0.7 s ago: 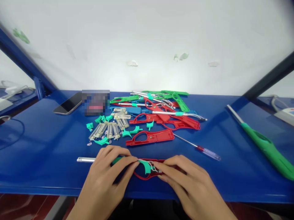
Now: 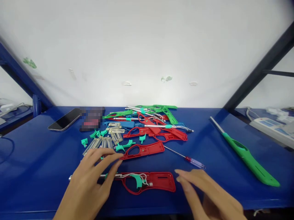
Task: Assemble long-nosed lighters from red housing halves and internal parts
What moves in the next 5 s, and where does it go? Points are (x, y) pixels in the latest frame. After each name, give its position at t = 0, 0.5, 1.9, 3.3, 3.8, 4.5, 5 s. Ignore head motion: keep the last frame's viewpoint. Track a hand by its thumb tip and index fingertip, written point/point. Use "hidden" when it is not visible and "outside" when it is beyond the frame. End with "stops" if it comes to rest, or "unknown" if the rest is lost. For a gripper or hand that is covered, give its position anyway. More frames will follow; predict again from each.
red housing cover half: (145, 150) (145, 150) (162, 173) hidden hidden (158, 158) (158, 158)
clear gas tank: hidden hidden hidden hidden hidden (107, 138) (165, 153)
small metal valve lever: (84, 161) (84, 161) (84, 161) (84, 161) (83, 162) (68, 154) (100, 159)
left hand: (118, 161)/(123, 156) (119, 155)/(119, 155) (129, 165)/(130, 171) (75, 153)/(78, 152) (83, 158)/(83, 162) (69, 153)/(67, 156) (96, 165)/(99, 162)
right hand: (187, 178)/(181, 175) (193, 174)/(188, 170) (186, 178)/(188, 168) (140, 155)/(129, 156) (115, 153)/(110, 153) (104, 129)/(105, 137) (161, 152)/(161, 160)

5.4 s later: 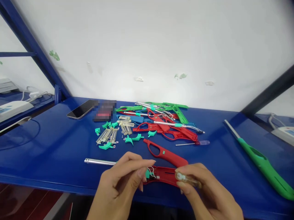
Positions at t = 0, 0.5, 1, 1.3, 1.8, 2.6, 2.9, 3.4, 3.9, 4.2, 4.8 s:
red lighter body with metal nozzle and green trigger: (148, 173) (148, 173) (148, 173) (148, 173) (148, 173) (148, 173) (148, 173) (153, 173) (160, 176) (165, 177) (155, 175)
clear gas tank: (179, 162) (181, 179) (178, 182) (177, 181) (176, 184) (173, 191) (187, 189) (179, 180) (176, 179) stops
small metal valve lever: (133, 157) (164, 171) (165, 180) (164, 181) (163, 186) (160, 191) (175, 189) (168, 178) stops
left hand: (149, 165)/(155, 162) (162, 171)/(165, 180) (158, 173)/(159, 179) (157, 170)/(147, 181) (155, 172)/(148, 191) (162, 176)/(146, 190) (151, 169)/(155, 169) (151, 161)/(155, 172) (154, 169)/(158, 179) (150, 177)/(170, 177) (149, 164)/(155, 172)

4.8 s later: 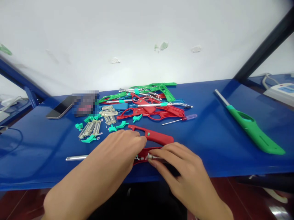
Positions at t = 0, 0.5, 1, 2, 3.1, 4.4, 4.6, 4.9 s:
red lighter body with metal nozzle and green trigger: (139, 158) (128, 163) stops
clear gas tank: (158, 158) (157, 157) (156, 157) (150, 150) stops
small metal valve lever: (147, 158) (147, 157) (146, 157) (137, 150) hidden (138, 153) stops
left hand: (132, 149)/(139, 155) (131, 139)/(138, 140) (130, 144)/(137, 140) (129, 151)/(137, 144) (129, 154)/(137, 146) (131, 152)/(136, 153) stops
right hand: (152, 161)/(150, 158) (152, 161)/(150, 158) (152, 161)/(149, 157) (144, 152)/(143, 149) (144, 152)/(141, 151) (147, 150)/(142, 151) stops

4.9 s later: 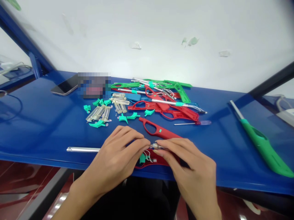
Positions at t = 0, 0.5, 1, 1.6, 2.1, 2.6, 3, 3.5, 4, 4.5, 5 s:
clear gas tank: (165, 148) (164, 149) (163, 149) (166, 149) (167, 152) (163, 154) (163, 154) (164, 156) (163, 155) (167, 155) (164, 156)
small metal valve lever: (152, 146) (151, 147) (151, 148) (153, 149) (155, 153) hidden hidden hidden hidden hidden hidden
left hand: (145, 146)/(149, 146) (143, 145)/(148, 149) (143, 145)/(151, 149) (127, 151)/(136, 148) (128, 151)/(138, 148) (128, 151)/(138, 149) (131, 155)/(147, 149) (143, 159)/(156, 160) (146, 161)/(156, 160) (147, 161)/(157, 156) (125, 156)/(135, 149)
right hand: (160, 147)/(157, 146) (158, 148)/(157, 146) (159, 148)/(156, 147) (161, 149)/(159, 146) (165, 150)/(160, 150) (161, 153)/(154, 147) (161, 154)/(154, 147) (162, 154)/(156, 150) (163, 155)/(158, 155) (189, 162)/(174, 154) (174, 165)/(164, 157)

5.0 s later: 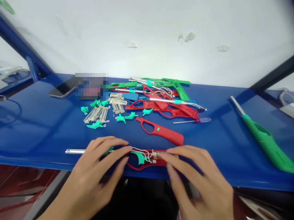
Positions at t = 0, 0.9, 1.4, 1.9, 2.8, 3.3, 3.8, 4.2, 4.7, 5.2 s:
red lighter body with metal nozzle and green trigger: (137, 157) (137, 157) (137, 158) (136, 158) (136, 158) (136, 158) (136, 158) (137, 152) (138, 149) (136, 149)
clear gas tank: (162, 156) hidden hidden hidden hidden hidden hidden (163, 150) stops
left hand: (122, 157)/(133, 150) (121, 154)/(133, 149) (122, 154)/(133, 153) (120, 154)/(132, 153) (119, 155)/(131, 153) (124, 158)/(130, 156) (130, 164)/(129, 158) (131, 157)/(132, 151) (132, 155)/(134, 150) (131, 154)/(132, 149)
right hand: (172, 165)/(162, 157) (146, 161)/(140, 153) (145, 161)/(141, 157) (144, 161)/(144, 158) (144, 162)/(144, 159) (146, 161)/(144, 159) (147, 160)/(144, 156) (166, 150)/(159, 142) (180, 145)/(170, 134) (186, 146)/(179, 139)

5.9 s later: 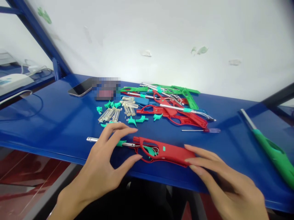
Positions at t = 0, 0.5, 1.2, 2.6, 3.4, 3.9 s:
red lighter body with metal nozzle and green trigger: (146, 150) (145, 152) (145, 152) (152, 156) (154, 159) (152, 164)
red housing cover half: (165, 152) (161, 153) (159, 153) (166, 159) (167, 162) (166, 165)
left hand: (137, 150)/(136, 133) (129, 146)/(135, 144) (128, 145)/(135, 147) (131, 150)/(137, 139) (136, 158)/(144, 152) (135, 163)/(145, 160)
right hand: (196, 164)/(187, 165) (191, 164)/(179, 163) (191, 168)/(172, 155) (176, 164)/(173, 159) (177, 165)/(173, 161) (176, 170)/(171, 163)

